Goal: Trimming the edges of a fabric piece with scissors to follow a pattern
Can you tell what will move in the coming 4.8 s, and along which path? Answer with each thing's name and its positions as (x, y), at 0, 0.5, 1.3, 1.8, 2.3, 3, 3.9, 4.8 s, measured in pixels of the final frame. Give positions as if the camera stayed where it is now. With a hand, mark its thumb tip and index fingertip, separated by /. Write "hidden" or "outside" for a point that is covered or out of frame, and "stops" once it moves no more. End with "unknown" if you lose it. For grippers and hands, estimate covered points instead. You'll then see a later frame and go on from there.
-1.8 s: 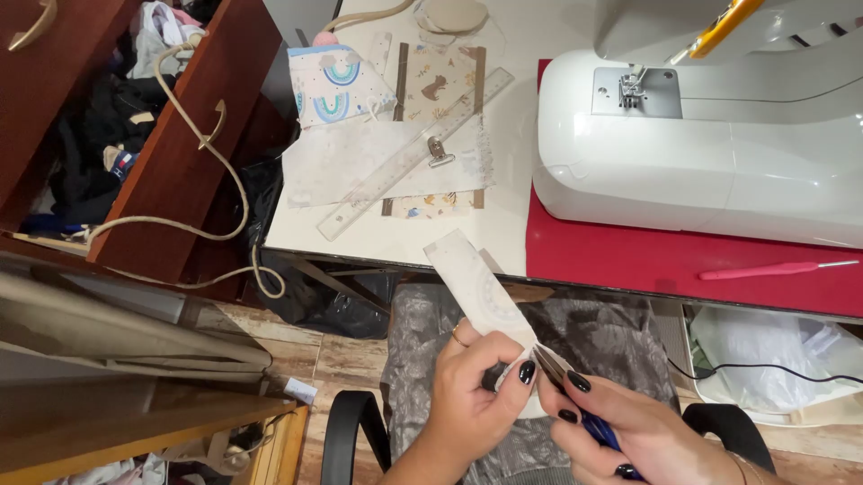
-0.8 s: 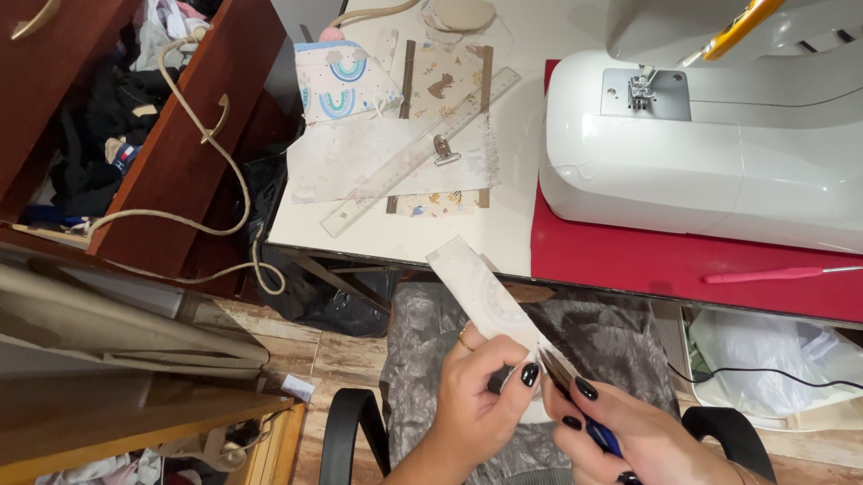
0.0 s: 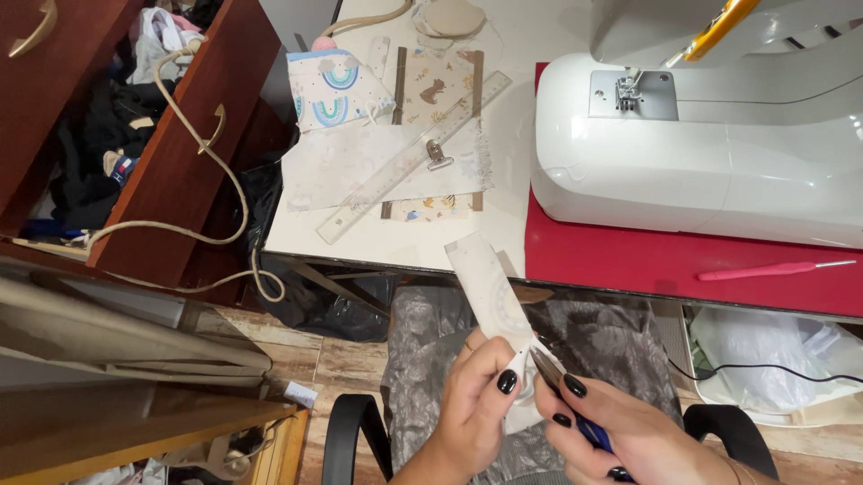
white rainbow-print fabric strip: (507, 323) (508, 325) (529, 343) (543, 357) (519, 329) (507, 326) (512, 328) (512, 331)
blue-handled thread snips: (573, 404) (577, 401) (593, 345) (593, 345) (656, 423) (588, 409) stops
left hand: (512, 372)/(532, 402) (512, 374)/(518, 397) (509, 354)/(519, 369) (537, 363)/(531, 375) (528, 359)/(529, 370) (524, 368)/(527, 372) (527, 372)/(530, 373) (519, 373)/(527, 389)
right hand: (564, 379)/(553, 423) (563, 376)/(556, 419) (557, 342)/(567, 352) (561, 345)/(560, 360) (673, 389)/(644, 419) (574, 379)/(576, 425) (571, 384)/(566, 424) (573, 381)/(569, 423)

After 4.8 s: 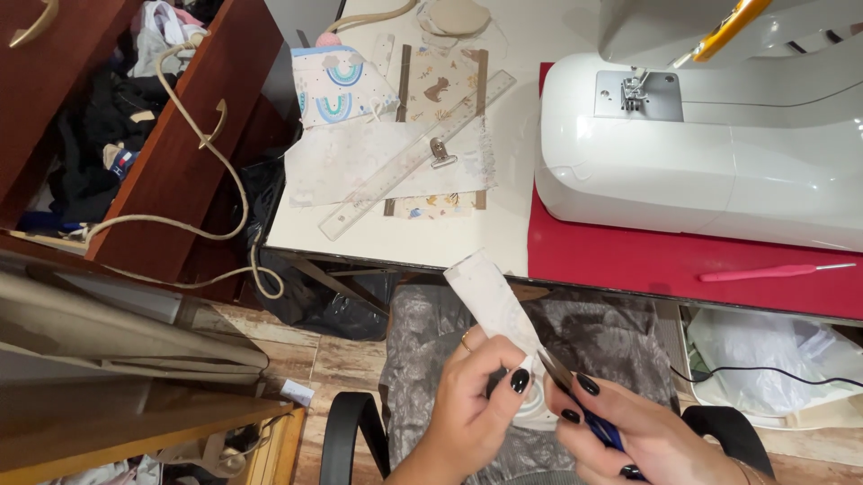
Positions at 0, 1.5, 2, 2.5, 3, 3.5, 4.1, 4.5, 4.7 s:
white rainbow-print fabric strip: (512, 329) (535, 340) (554, 350) (537, 347) (522, 337) stops
blue-handled thread snips: (583, 406) (611, 357) (602, 359) (661, 371) (585, 406) (581, 405) stops
left hand: (519, 370)/(526, 387) (534, 378)/(540, 386) (547, 358)/(543, 369) (530, 350)/(524, 367) (518, 357)/(520, 372) stops
right hand: (572, 380)/(567, 422) (559, 361)/(566, 359) (573, 358)/(577, 377) (688, 354)/(640, 379) (576, 380)/(567, 416) (571, 382)/(566, 419) (569, 380)/(559, 418) stops

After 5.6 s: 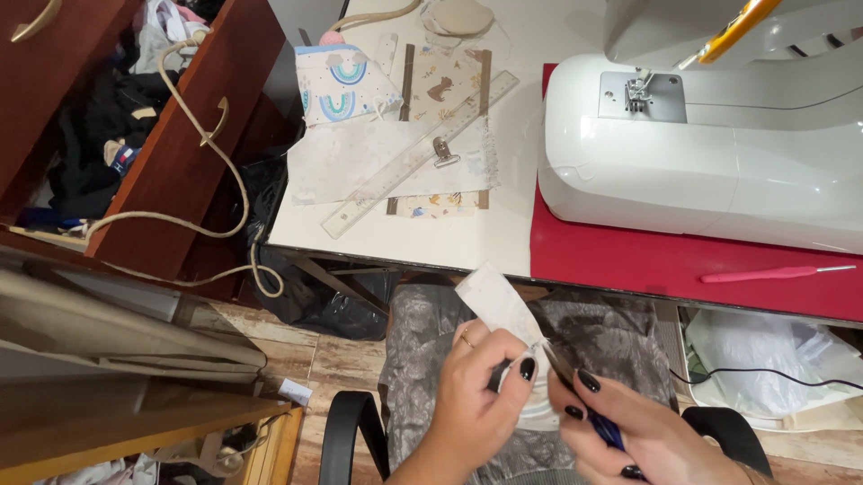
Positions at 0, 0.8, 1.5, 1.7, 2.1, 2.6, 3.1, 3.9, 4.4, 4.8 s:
white rainbow-print fabric strip: (525, 337) (527, 339) (526, 341) (526, 342) (527, 344) (536, 352) (544, 348) (536, 343) stops
blue-handled thread snips: (584, 401) (583, 403) (580, 400) (580, 399) (579, 400) (634, 350) (590, 353) (610, 426) (589, 409) (588, 410)
left hand: (521, 360)/(525, 378) (522, 358)/(519, 381) (523, 364)/(519, 385) (524, 365)/(522, 385) (522, 367)/(520, 387) (522, 360)/(519, 385) (541, 362)/(532, 364) (521, 362)/(525, 364) stops
right hand: (574, 377)/(576, 421) (570, 374)/(563, 418) (563, 373)/(569, 418) (565, 374)/(570, 418) (565, 373)/(568, 419) (611, 363)/(595, 349) (555, 352)/(584, 364) (598, 381)/(593, 429) (577, 382)/(564, 415) (575, 381)/(565, 418)

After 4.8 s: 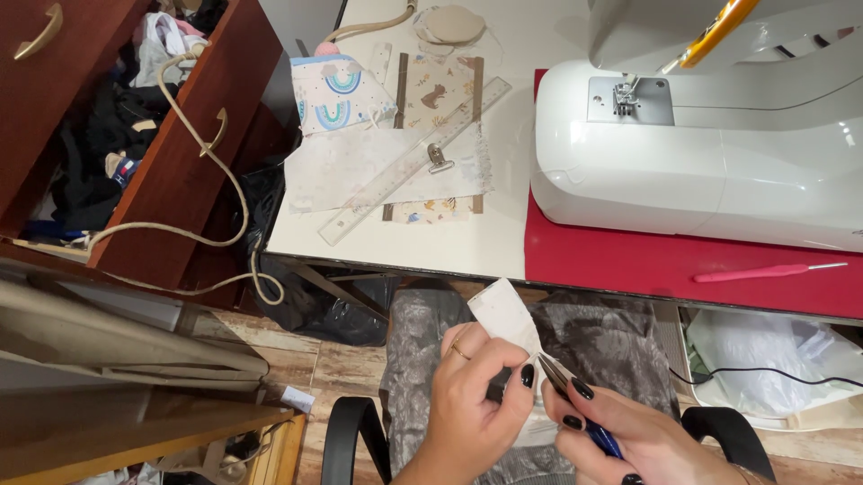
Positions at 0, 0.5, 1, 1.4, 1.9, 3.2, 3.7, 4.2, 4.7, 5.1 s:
white rainbow-print fabric strip: (527, 344) (533, 354) (537, 360) (538, 354) (530, 351) (528, 343) (526, 349) (524, 360) stops
blue-handled thread snips: (584, 411) (587, 407) (595, 351) (593, 352) (610, 419) (573, 395) (572, 398) (572, 400) (570, 394) (569, 392)
right hand: (571, 382)/(561, 420) (572, 376)/(576, 420) (554, 348)/(554, 356) (554, 347)/(548, 360) (608, 396)/(593, 425) (562, 370)/(550, 413) (563, 370)/(552, 414) (564, 373)/(556, 419) (560, 362)/(546, 409) (556, 360)/(551, 407)

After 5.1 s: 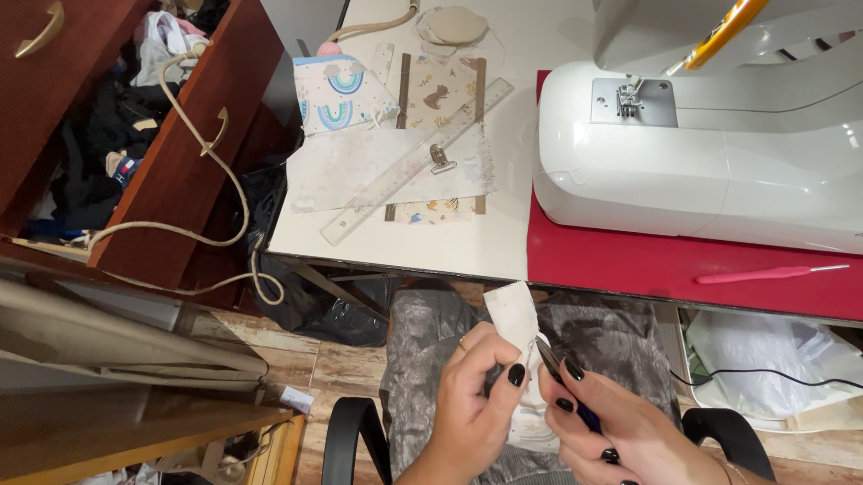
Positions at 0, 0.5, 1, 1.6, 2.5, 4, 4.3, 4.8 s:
white rainbow-print fabric strip: (527, 356) (533, 350) (536, 344) (550, 365) (544, 348) (540, 356) (540, 356) (539, 365)
blue-handled thread snips: (572, 392) (645, 366) (601, 324) (608, 346) (606, 420) (587, 407) stops
left hand: (518, 361)/(515, 383) (516, 374)/(514, 384) (545, 387)/(526, 389) (531, 361)/(530, 363) (525, 367)/(532, 360) (524, 376)/(530, 375) stops
right hand: (559, 360)/(553, 406) (670, 357)/(603, 347) (554, 328)/(559, 337) (557, 357)/(564, 362) (593, 386)/(606, 441) (581, 387)/(582, 435) (575, 384)/(575, 431) (578, 383)/(581, 430)

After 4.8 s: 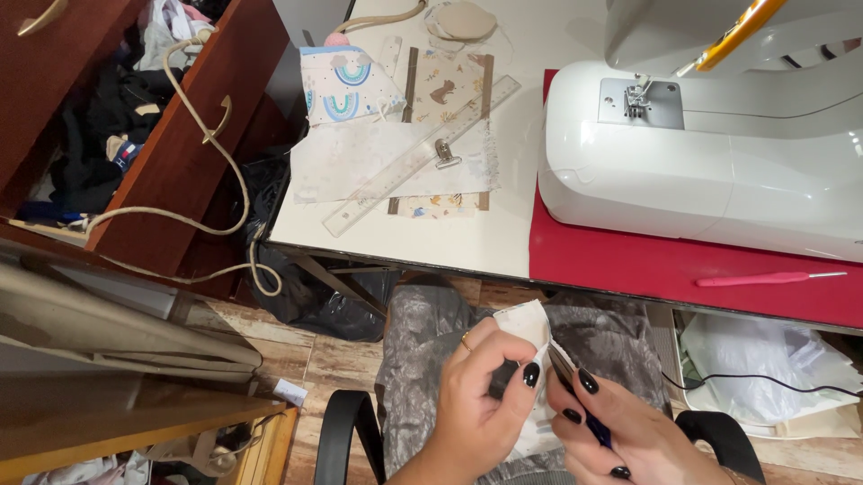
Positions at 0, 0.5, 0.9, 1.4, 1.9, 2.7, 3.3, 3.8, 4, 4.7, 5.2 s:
white rainbow-print fabric strip: (539, 354) (542, 363) (540, 362) (540, 362) (537, 359) (530, 361) (547, 390) (551, 386) (552, 377) (540, 383) (538, 393)
blue-handled thread snips: (581, 400) (584, 399) (582, 398) (580, 395) (578, 392) (580, 393) (592, 347) (626, 332) (635, 429) (579, 401) (584, 398)
left hand: (525, 365)/(528, 370) (530, 365)/(529, 378) (526, 360)/(527, 375) (527, 362)/(528, 374) (525, 359)/(524, 373) (518, 356)/(518, 380) (526, 361)/(524, 358) (530, 346)/(526, 357) (524, 356)/(524, 361) stops
right hand: (576, 374)/(578, 421) (580, 375)/(570, 419) (578, 379)/(570, 422) (571, 365)/(570, 418) (569, 364)/(571, 417) (573, 366)/(567, 416) (555, 337)/(571, 352) (632, 339)/(589, 333) (645, 415)/(599, 376) (576, 378)/(565, 421) (578, 369)/(574, 418)

